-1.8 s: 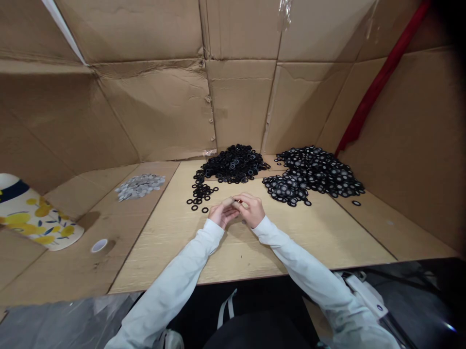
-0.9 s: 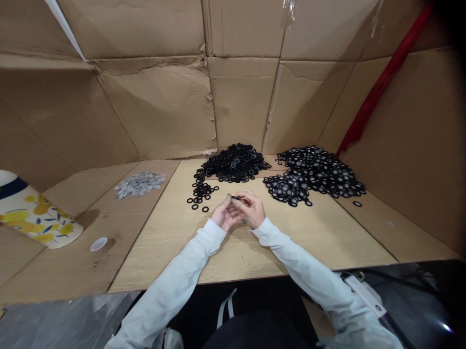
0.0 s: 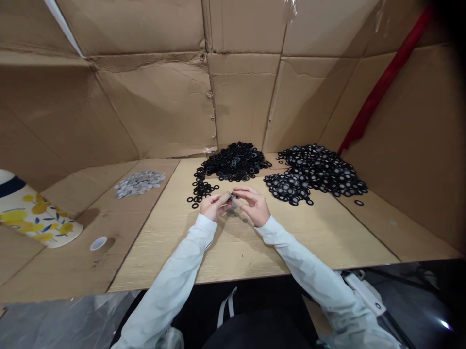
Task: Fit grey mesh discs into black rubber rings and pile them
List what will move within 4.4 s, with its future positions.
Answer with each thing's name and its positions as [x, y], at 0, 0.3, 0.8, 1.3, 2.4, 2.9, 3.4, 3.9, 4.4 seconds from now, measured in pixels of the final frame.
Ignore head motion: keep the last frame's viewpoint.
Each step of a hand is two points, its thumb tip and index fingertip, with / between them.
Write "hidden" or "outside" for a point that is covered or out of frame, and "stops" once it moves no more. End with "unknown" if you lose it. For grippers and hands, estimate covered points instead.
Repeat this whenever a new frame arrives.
right hand: [236, 202]/[233, 192] [235, 200]/[238, 197] [238, 202]/[237, 200] [237, 199]/[237, 198] [237, 199]/[236, 199] [240, 196]/[240, 197] [239, 198]/[239, 199] stops

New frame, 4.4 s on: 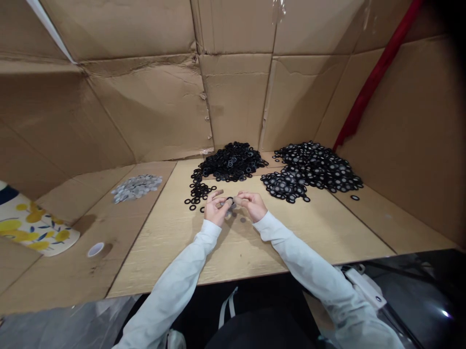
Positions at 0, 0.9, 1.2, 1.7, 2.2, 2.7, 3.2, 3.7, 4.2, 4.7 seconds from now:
right hand: [234, 200]/[235, 201] [235, 199]/[232, 199] [234, 200]/[232, 200] [237, 197]/[236, 198] [232, 204]/[229, 194] [233, 204]/[229, 195] [234, 205]/[227, 199] [233, 206]/[226, 200] [231, 208]/[223, 201] [229, 208]/[221, 202]

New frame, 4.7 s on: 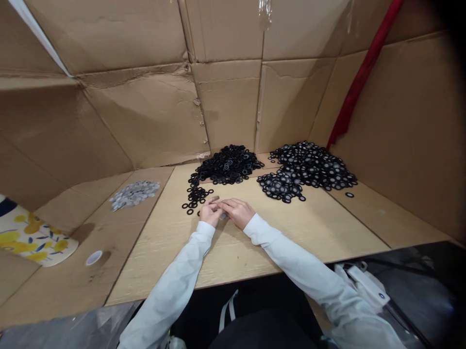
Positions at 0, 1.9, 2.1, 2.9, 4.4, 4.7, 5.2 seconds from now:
right hand: [225, 211]/[218, 205] [229, 210]/[227, 204] [226, 210]/[226, 201] [227, 205]/[228, 206] [231, 202]/[229, 203] stops

